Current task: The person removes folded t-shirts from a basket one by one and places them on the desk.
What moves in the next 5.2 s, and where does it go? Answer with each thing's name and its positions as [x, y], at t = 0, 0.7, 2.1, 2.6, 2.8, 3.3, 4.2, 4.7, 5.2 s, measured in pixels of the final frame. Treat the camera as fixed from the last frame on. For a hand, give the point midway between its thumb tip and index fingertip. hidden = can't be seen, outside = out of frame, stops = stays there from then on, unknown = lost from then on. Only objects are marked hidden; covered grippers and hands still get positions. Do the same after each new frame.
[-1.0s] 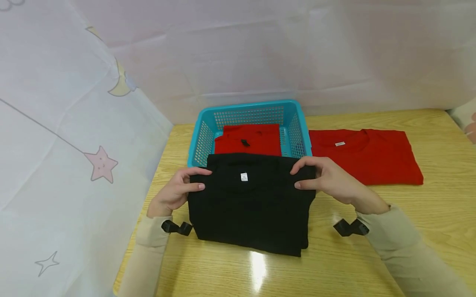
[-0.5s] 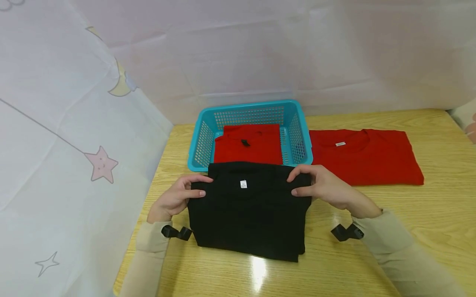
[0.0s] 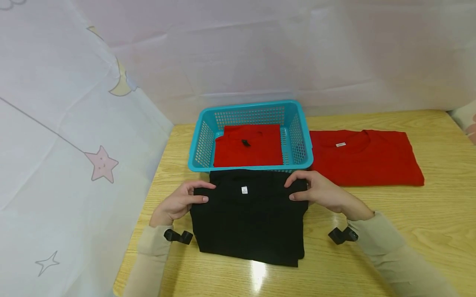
left hand: [215, 195] [220, 198] [224, 197] [223, 197] [223, 197] [219, 193] [186, 164] [198, 145] [219, 140]
right hand: [293, 193] [292, 194] [290, 192] [292, 193] [292, 193] [295, 192] [318, 161] [294, 148] [275, 144]

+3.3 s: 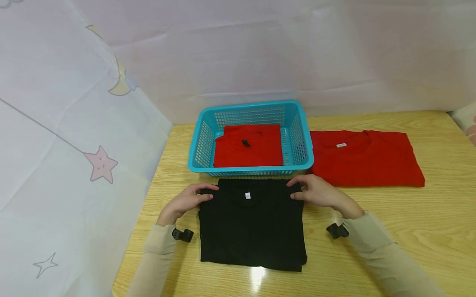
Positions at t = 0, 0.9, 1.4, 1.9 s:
left hand: [219, 193] [186, 164] [198, 146] [219, 140]
right hand: [296, 192] [318, 162] [295, 149] [275, 145]

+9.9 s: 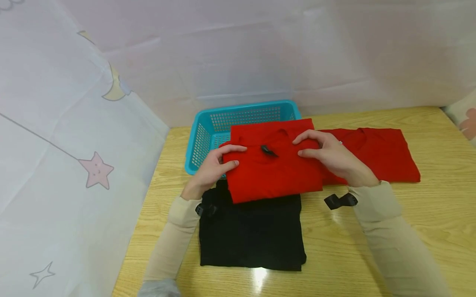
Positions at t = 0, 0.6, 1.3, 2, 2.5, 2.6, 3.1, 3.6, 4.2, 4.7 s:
folded red t-shirt with black tag: [274, 162] [285, 169] [307, 183] [328, 201] [339, 207] [340, 208] [346, 213] [357, 220] [362, 227] [365, 231]
left hand: [248, 156] [256, 167] [272, 183] [291, 203] [302, 210] [304, 211] [312, 219] [325, 223] [331, 228] [331, 235]
right hand: [301, 147] [318, 157] [343, 173] [366, 193] [378, 200] [379, 201] [387, 206] [394, 209] [395, 214] [395, 218]

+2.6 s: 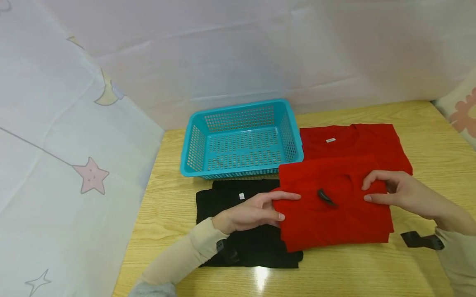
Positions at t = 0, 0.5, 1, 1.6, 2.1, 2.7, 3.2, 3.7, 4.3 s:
folded red t-shirt with black tag: [334, 204] [340, 209] [351, 215] [356, 222] [359, 226] [365, 229] stops
left hand: [298, 209] [306, 216] [319, 220] [325, 224] [326, 231] [332, 241] [332, 243] [333, 246] [333, 248]
right hand: [372, 196] [379, 201] [387, 203] [388, 208] [388, 212] [395, 216] stops

